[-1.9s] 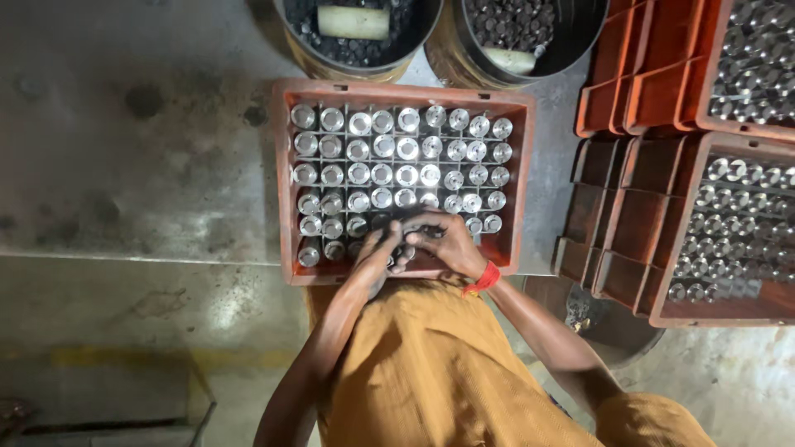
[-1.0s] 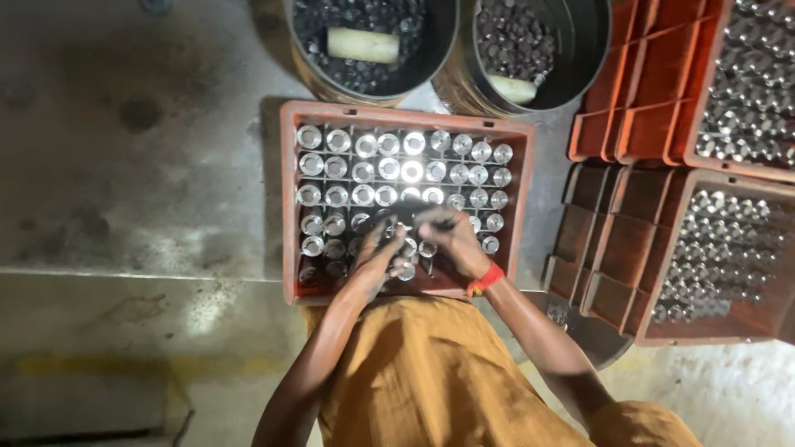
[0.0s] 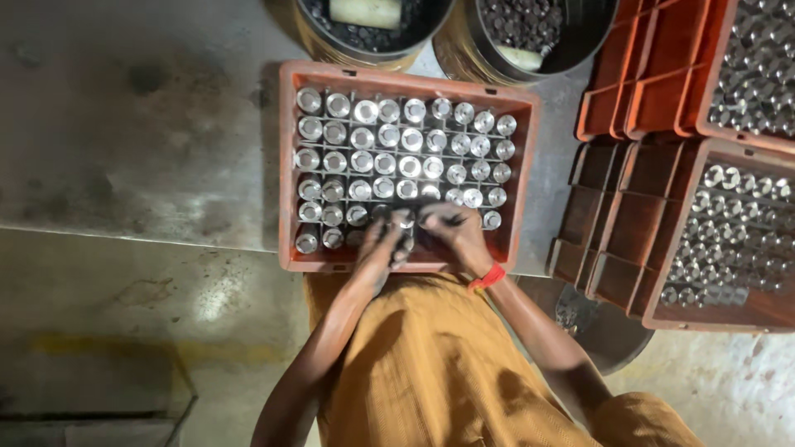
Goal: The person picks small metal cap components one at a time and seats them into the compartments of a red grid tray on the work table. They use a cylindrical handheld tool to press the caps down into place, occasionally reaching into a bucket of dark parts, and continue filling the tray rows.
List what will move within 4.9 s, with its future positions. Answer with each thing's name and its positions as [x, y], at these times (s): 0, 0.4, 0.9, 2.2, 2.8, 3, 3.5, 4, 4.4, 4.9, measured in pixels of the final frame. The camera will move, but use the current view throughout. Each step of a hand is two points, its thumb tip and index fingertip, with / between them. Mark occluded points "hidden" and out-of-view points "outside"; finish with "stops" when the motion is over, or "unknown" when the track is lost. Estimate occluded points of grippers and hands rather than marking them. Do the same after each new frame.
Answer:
handful of small dark metal caps: [399, 243] [383, 248] [408, 239] [398, 227] [399, 224] [397, 230] [418, 228] hidden hidden hidden
left hand: [400, 219]/[409, 214] [382, 217]/[391, 223] [414, 221]/[419, 220] [402, 208]/[406, 204] [395, 204]/[399, 199] [394, 212]/[396, 208] [429, 222]/[426, 205] [419, 217]/[419, 215] [437, 133]/[421, 127] [428, 143]/[407, 135]
right hand: [427, 222]/[427, 212] [448, 197]/[455, 191] [434, 218]/[437, 209] [455, 151]/[460, 147] [462, 144]/[464, 139] [460, 114]/[464, 109] [436, 222]/[428, 212] [464, 197]/[469, 192] [499, 183]/[503, 175] [479, 193]/[487, 178]

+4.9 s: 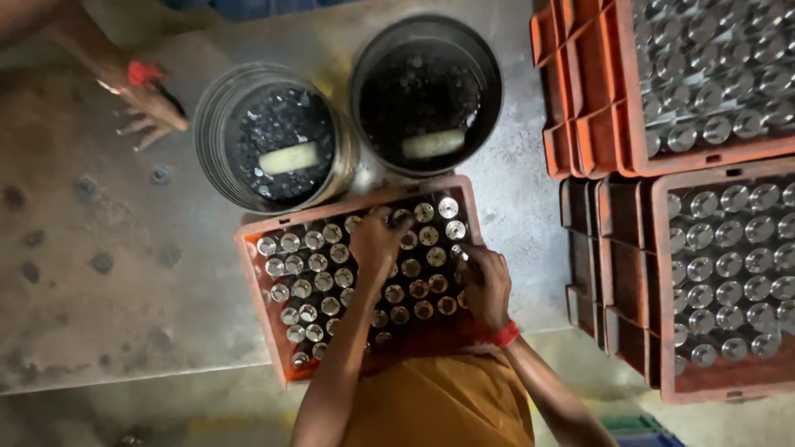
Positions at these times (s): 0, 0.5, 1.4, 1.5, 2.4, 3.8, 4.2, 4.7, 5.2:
handful of small dark metal caps: hidden hidden hidden hidden [425, 284] [378, 329] [380, 332] [384, 316] [371, 321]
left hand: [411, 220]/[392, 216] [398, 206]/[385, 214] [433, 134]/[419, 128] [428, 120]/[415, 120] [428, 266]/[433, 259] [366, 309]/[384, 307] [379, 317]/[393, 300] [375, 297]/[392, 295] [366, 300]/[381, 290]
right hand: [463, 263]/[465, 247] [454, 266]/[462, 248] [447, 275]/[456, 258] [448, 274]/[457, 256] [454, 285]/[453, 267] [455, 218]/[461, 211] [441, 236]/[454, 224] [432, 260]/[435, 249] [445, 200]/[452, 191]

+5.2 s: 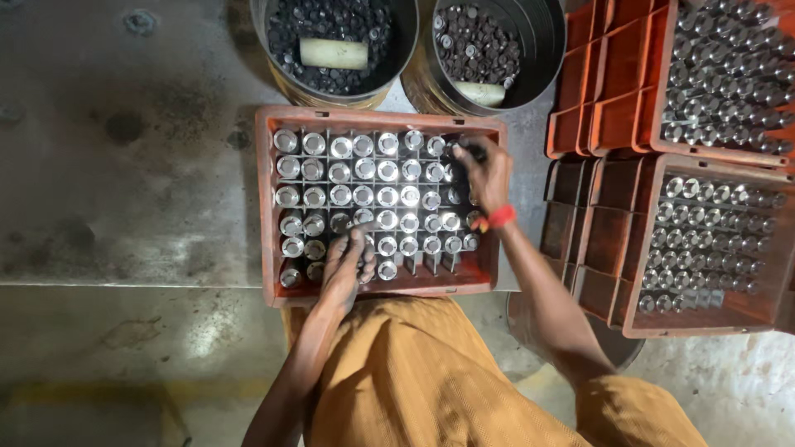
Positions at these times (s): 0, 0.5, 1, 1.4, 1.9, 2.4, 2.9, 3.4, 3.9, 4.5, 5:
handful of small dark metal caps: [359, 257] [377, 264] [386, 261] [386, 259] [390, 261] [380, 257] [398, 265] [386, 263] [381, 265] [409, 221] hidden
left hand: [361, 232]/[373, 228] [375, 245]/[385, 247] [393, 244]/[403, 237] [388, 241]/[397, 238] [397, 242]/[406, 234] [379, 237]/[387, 235] [405, 247]/[412, 228] [392, 243]/[403, 242] [387, 242]/[398, 242] [393, 198]/[417, 199] [339, 229]/[330, 216]
right hand: [454, 153]/[460, 147] [464, 235]/[469, 225] [472, 214]/[474, 209] [461, 220]/[465, 212] [475, 206]/[476, 202] [475, 181]/[482, 175] [442, 233]/[437, 227] [477, 157]/[482, 148] [484, 141]/[490, 136] [502, 170]/[523, 162] [556, 62]/[521, 69]

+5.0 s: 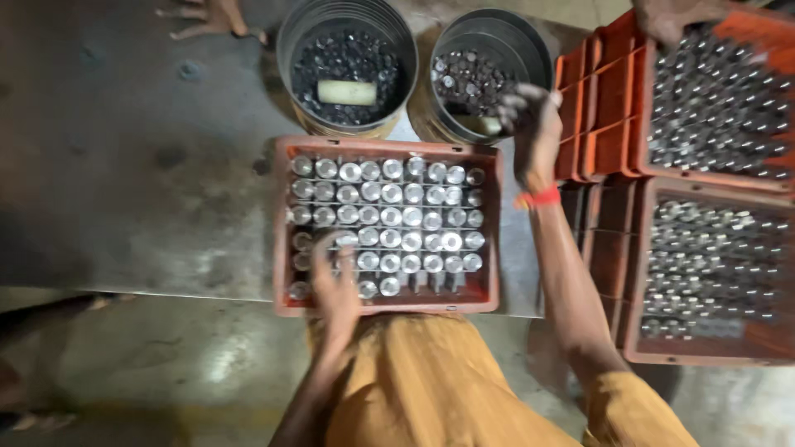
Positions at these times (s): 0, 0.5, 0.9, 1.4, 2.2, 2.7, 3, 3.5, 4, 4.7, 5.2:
cream cylindrical pressing tool: [478, 124] [511, 121] [538, 118] [516, 235] [545, 280] [528, 236] [547, 201] [520, 169] [455, 170] [515, 169] [469, 168]
left hand: [346, 247]/[339, 235] [300, 245]/[267, 243] [290, 238]/[254, 230] [271, 239]/[240, 233] [267, 251]/[229, 235] [263, 262]/[220, 245] [270, 253]/[236, 236] [278, 254]/[240, 242] [280, 244]/[246, 236] [283, 240]/[250, 237] [285, 243]/[254, 237]
right hand: [546, 96]/[515, 104] [475, 129]/[490, 93] [544, 114]/[556, 84] [519, 238]/[541, 204] [526, 293]/[558, 274] [511, 250]/[537, 230] [530, 217]/[543, 201] [516, 182]/[538, 156] [455, 171]/[464, 145] [507, 179]/[539, 154] [458, 183]/[474, 156]

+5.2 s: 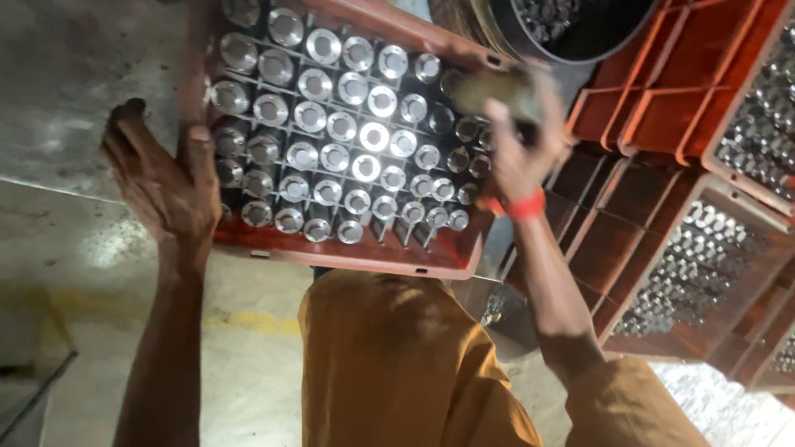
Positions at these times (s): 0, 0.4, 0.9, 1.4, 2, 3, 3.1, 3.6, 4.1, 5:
cream cylindrical pressing tool: [497, 93] [543, 160] [510, 184] [478, 206] [483, 235] [385, 204] [426, 205] [407, 158] [401, 139] [447, 107]
left hand: [199, 136]/[146, 110] [199, 130]/[145, 106] [202, 130]/[150, 104] [204, 119]/[151, 97] [208, 115]/[154, 93] [234, 102]/[167, 86] [235, 103]/[170, 87] [236, 103]/[171, 89] [234, 105]/[171, 92] [237, 111]/[175, 99]
right hand: [479, 112]/[514, 78] [518, 180]/[564, 154] [469, 189]/[488, 168] [468, 220]/[494, 202] [461, 241]/[496, 219] [386, 224]/[394, 199] [409, 230]/[430, 202] [407, 170]/[427, 134] [415, 155]/[449, 119] [463, 109]/[497, 71]

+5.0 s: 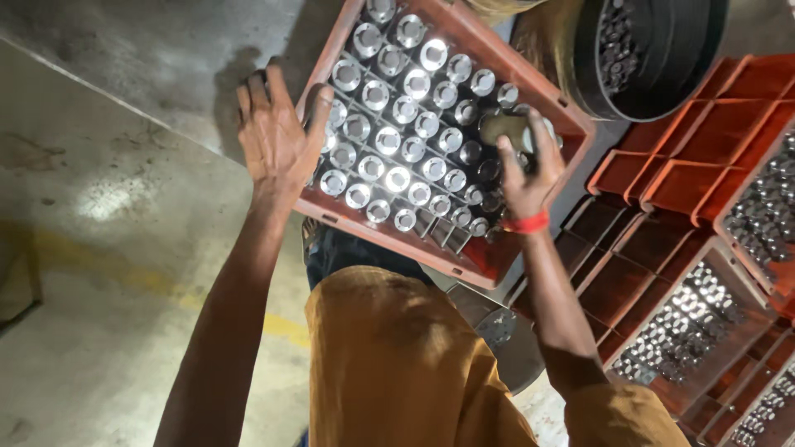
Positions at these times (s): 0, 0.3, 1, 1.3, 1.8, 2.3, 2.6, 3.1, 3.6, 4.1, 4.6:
cream cylindrical pressing tool: [512, 132] [499, 89] [567, 98] [512, 88] [503, 56] [458, 91] [476, 119] [453, 135] [469, 156] [446, 170] [423, 195]
left hand: [329, 91]/[278, 67] [327, 93]/[276, 69] [328, 98]/[281, 85] [328, 102]/[282, 90] [328, 106]/[282, 88] [332, 115]/[292, 105] [330, 120]/[298, 96] [329, 112]/[299, 90] [328, 105]/[298, 80] stops
right hand: [525, 136]/[564, 110] [513, 93]/[546, 72] [554, 102]/[598, 75] [505, 104]/[541, 75] [479, 76]/[518, 45] [446, 107]/[473, 80] [472, 132]/[505, 111] [443, 139]/[460, 127] [442, 161]/[472, 142] [433, 183]/[463, 163] [413, 208]/[439, 193]

